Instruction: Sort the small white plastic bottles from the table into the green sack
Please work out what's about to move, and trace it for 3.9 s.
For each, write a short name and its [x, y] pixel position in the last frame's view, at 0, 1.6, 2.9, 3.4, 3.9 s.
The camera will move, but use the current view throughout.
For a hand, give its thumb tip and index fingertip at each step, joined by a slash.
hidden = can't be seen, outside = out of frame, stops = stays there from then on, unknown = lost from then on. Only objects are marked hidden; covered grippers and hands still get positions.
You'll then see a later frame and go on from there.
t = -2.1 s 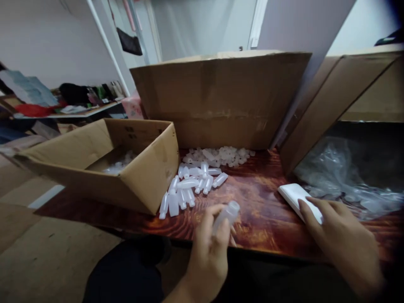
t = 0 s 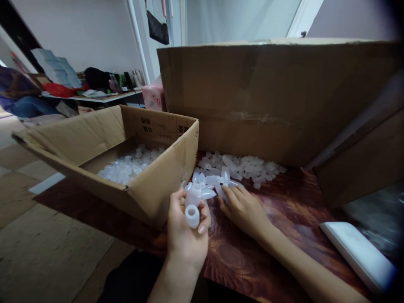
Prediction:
bunch of small white plastic bottles: [193, 208] [226, 222] hidden [217, 200] [224, 199]
small white plastic bottle: hidden hidden [216, 238] [219, 225] hidden
left hand: [187, 188]/[193, 196] [207, 198]/[215, 205] unknown
right hand: [222, 196]/[220, 194] [257, 211]/[241, 197] [239, 266]/[225, 249] [234, 231]/[225, 218] [230, 220]/[221, 215]

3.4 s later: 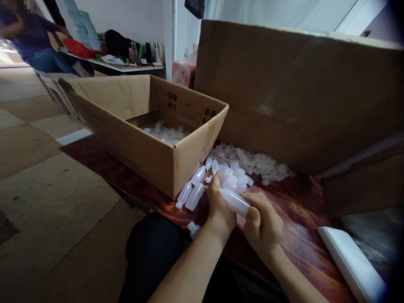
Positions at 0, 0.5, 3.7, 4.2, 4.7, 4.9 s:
bunch of small white plastic bottles: [234, 183] [238, 183] [232, 179] [253, 200] [249, 204] [250, 204]
left hand: [219, 168]/[230, 173] [226, 165]/[235, 171] [223, 157]/[227, 165] [244, 179]/[244, 183] [237, 180]/[239, 185] [236, 180]/[239, 185]
right hand: [250, 209]/[242, 198] [245, 201]/[239, 194] [241, 192]/[240, 181] [262, 176]/[262, 172] [276, 183]/[265, 188] [274, 184]/[261, 194]

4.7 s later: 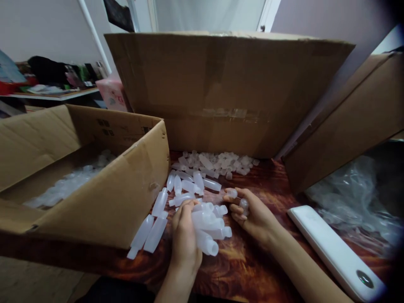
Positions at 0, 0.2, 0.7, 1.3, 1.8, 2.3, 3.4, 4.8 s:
bunch of small white plastic bottles: [210, 226] [212, 224] [199, 235] [199, 238] [199, 239] [196, 237] [210, 248] [212, 250]
small translucent bottle cap: [232, 194] [229, 203] [214, 217] [216, 225] [214, 223] hidden hidden hidden
left hand: [193, 201]/[197, 205] [193, 201]/[198, 204] [186, 205]/[190, 211] [187, 207]/[190, 215] [188, 207]/[191, 214] [185, 204]/[189, 211] [203, 211]/[206, 223] [204, 213]/[206, 224]
right hand: [235, 188]/[228, 195] [231, 192]/[224, 205] [222, 225]/[213, 218] [226, 246]/[215, 219] [216, 228]/[213, 222] [228, 197]/[224, 204] [224, 235]/[227, 229] [231, 226]/[230, 230]

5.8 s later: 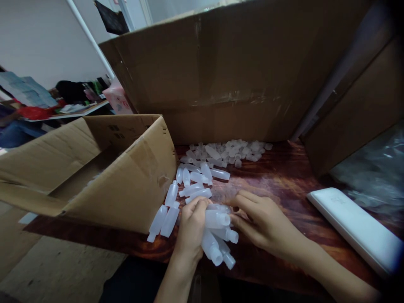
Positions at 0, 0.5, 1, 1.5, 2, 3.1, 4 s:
bunch of small white plastic bottles: [218, 233] [215, 228] [218, 223] [221, 228] [223, 228] [226, 228] [223, 215]
left hand: [209, 200]/[212, 208] [204, 197]/[208, 205] [203, 197]/[206, 201] [208, 199]/[212, 206] [208, 200]/[212, 208] [207, 202]/[212, 210] [201, 197]/[207, 205]
right hand: [229, 215]/[230, 215] [242, 190]/[247, 195] [242, 212]/[229, 200] [243, 222]/[227, 217] [240, 222]/[231, 214] [239, 220]/[236, 212] [228, 241]/[218, 192]

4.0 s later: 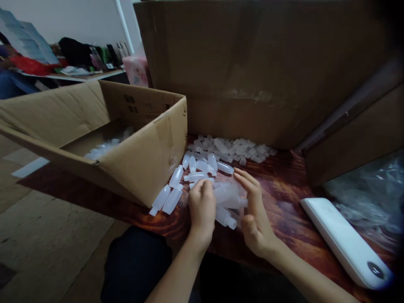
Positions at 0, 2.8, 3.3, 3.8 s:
bunch of small white plastic bottles: [227, 202] [221, 197] stops
left hand: [209, 183]/[213, 191] [211, 178]/[222, 181] unknown
right hand: [240, 220]/[233, 178] [304, 250]/[292, 232] [234, 213]/[236, 200] [239, 210]/[236, 198]

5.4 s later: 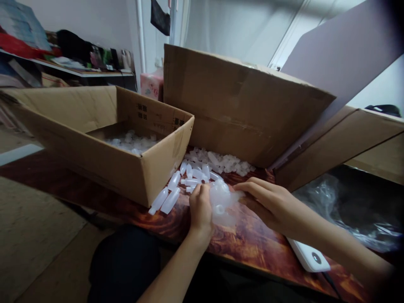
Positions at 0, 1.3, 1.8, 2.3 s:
right hand: [242, 198]/[234, 196] [231, 202]/[231, 194] [231, 201]/[226, 197] [230, 196]/[224, 192]

